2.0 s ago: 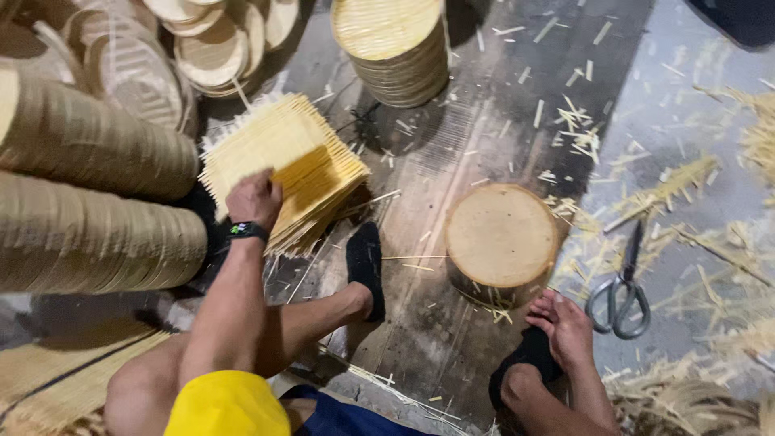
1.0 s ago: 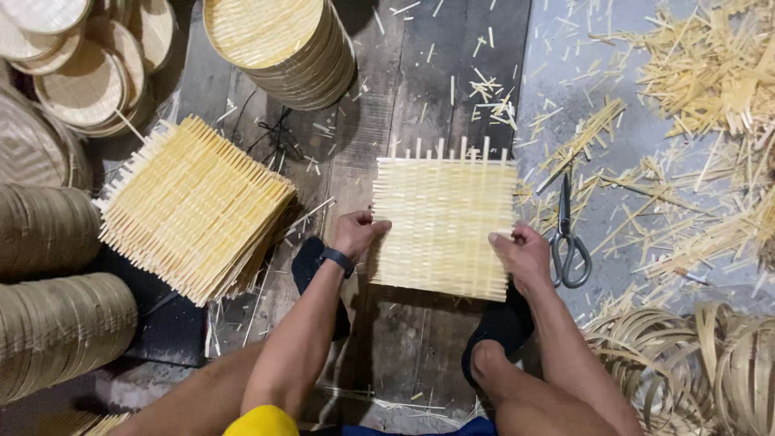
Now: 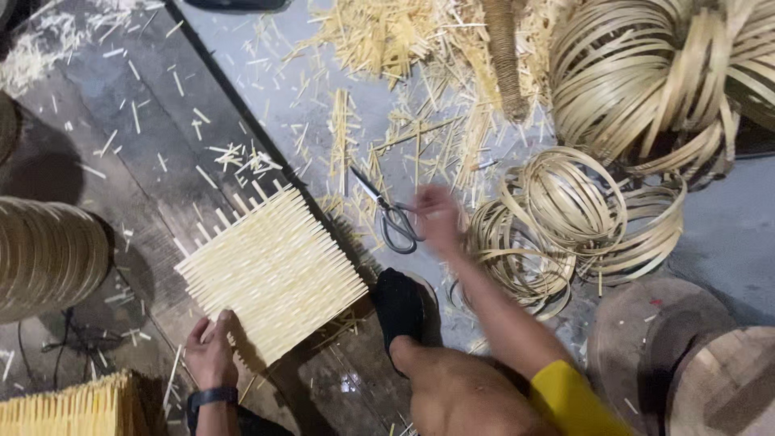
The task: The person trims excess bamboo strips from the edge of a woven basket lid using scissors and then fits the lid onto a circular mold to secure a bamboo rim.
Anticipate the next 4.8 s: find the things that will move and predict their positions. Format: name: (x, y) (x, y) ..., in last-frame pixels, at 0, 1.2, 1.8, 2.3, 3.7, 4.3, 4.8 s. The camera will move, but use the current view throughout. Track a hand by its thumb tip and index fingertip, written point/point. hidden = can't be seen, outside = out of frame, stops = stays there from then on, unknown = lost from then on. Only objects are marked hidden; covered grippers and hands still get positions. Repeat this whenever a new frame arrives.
woven bamboo mat: (274, 274) (264, 325) (264, 325) (264, 325) (279, 263) (278, 264) (293, 262)
thin bamboo hoop: hidden (329, 402) (322, 354) (260, 339) (278, 268) (275, 268) (289, 267)
left hand: (226, 315)/(205, 322) (224, 344)/(260, 336) (218, 296)/(246, 306) (148, 308)/(177, 325) (227, 296)/(214, 288) (221, 293)/(215, 289) (229, 292)/(217, 291)
right hand: (409, 203)/(419, 184) (240, 387)/(233, 371) (253, 317)/(254, 294) (268, 244)/(297, 272) (317, 236)/(315, 222) (315, 238)/(313, 224) (327, 233)/(331, 221)

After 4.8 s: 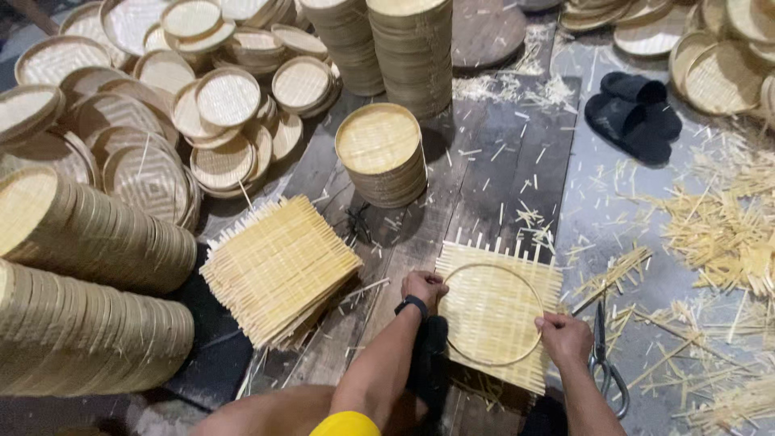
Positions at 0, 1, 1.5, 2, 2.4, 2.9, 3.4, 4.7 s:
woven bamboo mat: (495, 315) (499, 318) (503, 310) (491, 315) (489, 316) (487, 314) (488, 321) (511, 305)
left hand: (445, 289)/(437, 281) (451, 293)/(448, 289) (503, 270)/(501, 268) (502, 263)/(499, 264) (501, 263)/(492, 268) (498, 263)/(488, 267) (480, 249)/(477, 244) (519, 287)/(508, 254)
right hand: (538, 322)/(547, 318) (538, 324)/(552, 317) (455, 352)/(467, 319) (513, 275)/(513, 266) (514, 273)/(514, 273) (521, 270)/(517, 288) (485, 259)/(491, 269) (606, 307)/(622, 316)

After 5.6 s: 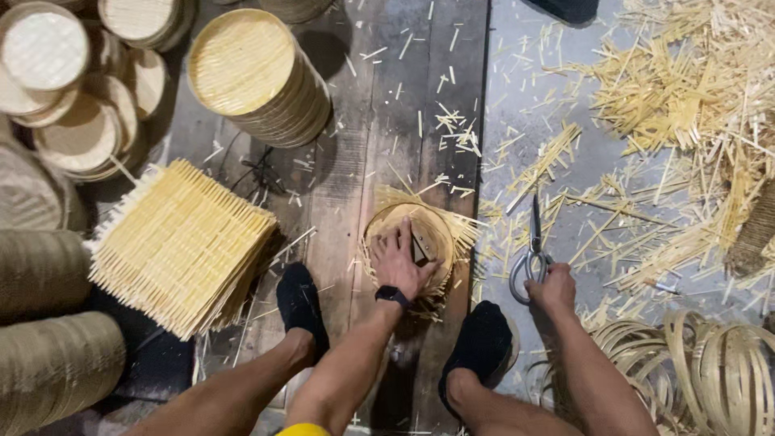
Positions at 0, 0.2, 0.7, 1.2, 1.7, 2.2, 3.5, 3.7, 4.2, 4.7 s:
woven bamboo mat: (412, 242) (418, 245) (422, 250) (427, 246) (439, 243) (440, 251) (437, 257) (433, 261) (430, 257) (426, 256)
thin bamboo hoop: (409, 246) (416, 245) (420, 250) (424, 246) (437, 242) (440, 251) (439, 257) (436, 261) (432, 258) (426, 256)
round wooden mold: (413, 245) (418, 246) (425, 250) (428, 246) (439, 244) (443, 251) (440, 259) (438, 263) (433, 260) (429, 257)
large metal scissors: (535, 248) (536, 262) (520, 240) (510, 270) (511, 257) (497, 236) (498, 238) (492, 241) (484, 230) (491, 238)
left hand: (441, 264)/(405, 216) (441, 273)/(423, 217) (439, 279)/(420, 222) (446, 262)/(405, 214) (455, 260)/(417, 215) (451, 273)/(433, 215) (439, 280)/(449, 227) (443, 284)/(459, 235) (449, 283)/(448, 242) (440, 291)/(460, 247)
right hand: (529, 281)/(553, 271) (527, 286)/(538, 291) (496, 264)/(497, 272) (500, 288)/(519, 285) (515, 268)/(526, 262) (503, 251)/(526, 246) (519, 259)/(528, 254) (506, 257)/(527, 247) (492, 250)/(510, 241) (510, 258)/(518, 253)

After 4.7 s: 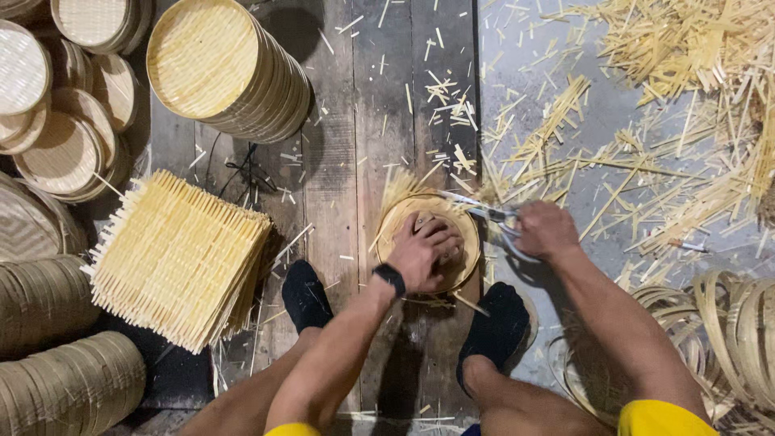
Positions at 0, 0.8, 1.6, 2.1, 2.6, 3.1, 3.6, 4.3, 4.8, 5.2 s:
woven bamboo mat: (426, 242) (439, 238) (433, 243) (445, 247) (452, 246) (453, 249) (445, 250) (446, 243) (443, 246) (446, 240)
thin bamboo hoop: (426, 242) (439, 238) (433, 243) (445, 247) (452, 246) (453, 249) (445, 250) (446, 243) (443, 246) (446, 240)
round wooden mold: (429, 242) (435, 242) (430, 244) (439, 250) (439, 256) (440, 257) (435, 251) (441, 240) (451, 245) (455, 244)
large metal scissors: (494, 214) (484, 212) (481, 209) (559, 206) stops
left hand: (444, 277)/(461, 230) (451, 270)/(441, 210) (444, 268)/(447, 226) (450, 238)/(419, 209) (442, 203)/(435, 197) (423, 195)/(414, 200) (391, 237)/(383, 237) (419, 273)/(422, 269) (411, 237)/(409, 219) (406, 229)/(408, 218)
right hand: (517, 232)/(526, 226) (503, 226)/(518, 217) (503, 230)/(523, 230) (556, 235)/(591, 217) (483, 237)/(486, 236) (485, 243)/(490, 242) (483, 259)/(484, 262) (477, 263)/(475, 272) (437, 252)/(470, 224) (445, 247)/(467, 229)

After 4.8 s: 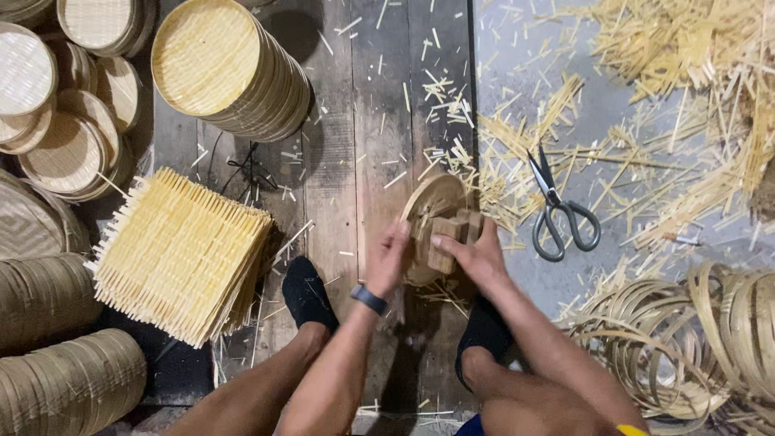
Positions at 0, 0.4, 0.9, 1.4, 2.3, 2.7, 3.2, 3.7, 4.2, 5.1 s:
woven bamboo mat: (434, 224) (436, 218) (441, 223) (352, 201) (403, 224) (410, 221) (362, 256) (362, 256) (416, 206) (192, 52)
thin bamboo hoop: (434, 224) (436, 218) (441, 223) (352, 201) (403, 224) (410, 221) (362, 256) (362, 256) (416, 206) (185, 52)
round wooden mold: (446, 235) (449, 233) (459, 237) (457, 233) hidden hidden hidden hidden hidden (405, 226)
left hand: (406, 226)/(404, 211) (401, 219)/(404, 210) (414, 209)/(422, 202) (294, 188)/(306, 201) (381, 174)/(383, 174) (368, 205)/(361, 197) outside outside/(273, 417) (431, 275)/(441, 245) (225, 115)/(226, 87)
right hand: (432, 241)/(464, 215) (440, 236)/(461, 219) (465, 235)/(470, 226) (497, 244)/(479, 235) (486, 238)/(478, 236) (463, 253)/(470, 246) (481, 272)/(479, 269) (487, 270)/(485, 268) stops

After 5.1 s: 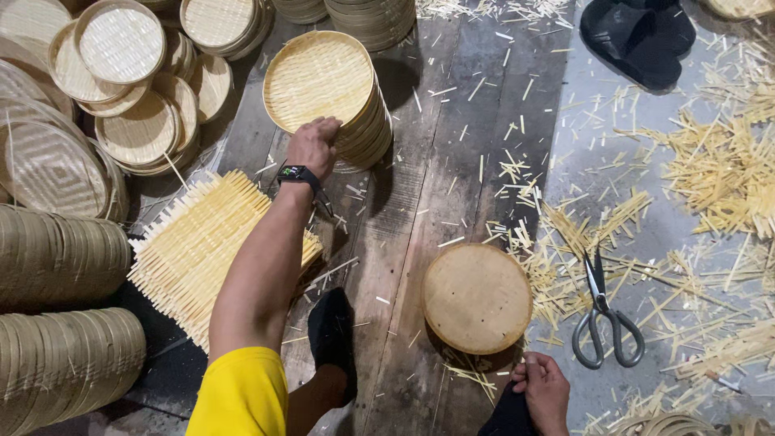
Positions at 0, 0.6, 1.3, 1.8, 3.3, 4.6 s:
woven bamboo mat: (212, 251) (212, 251) (212, 251) (223, 252) (461, 288) (540, 308)
left hand: (327, 144)/(339, 120) (327, 142)/(340, 122) (318, 211)/(297, 164) (255, 271)/(259, 257) (421, 282)/(396, 267) (536, 310)/(538, 288)
right hand: (529, 357)/(524, 356) (531, 358)/(526, 356) (540, 351)/(527, 349) (500, 340)/(487, 345) outside outside

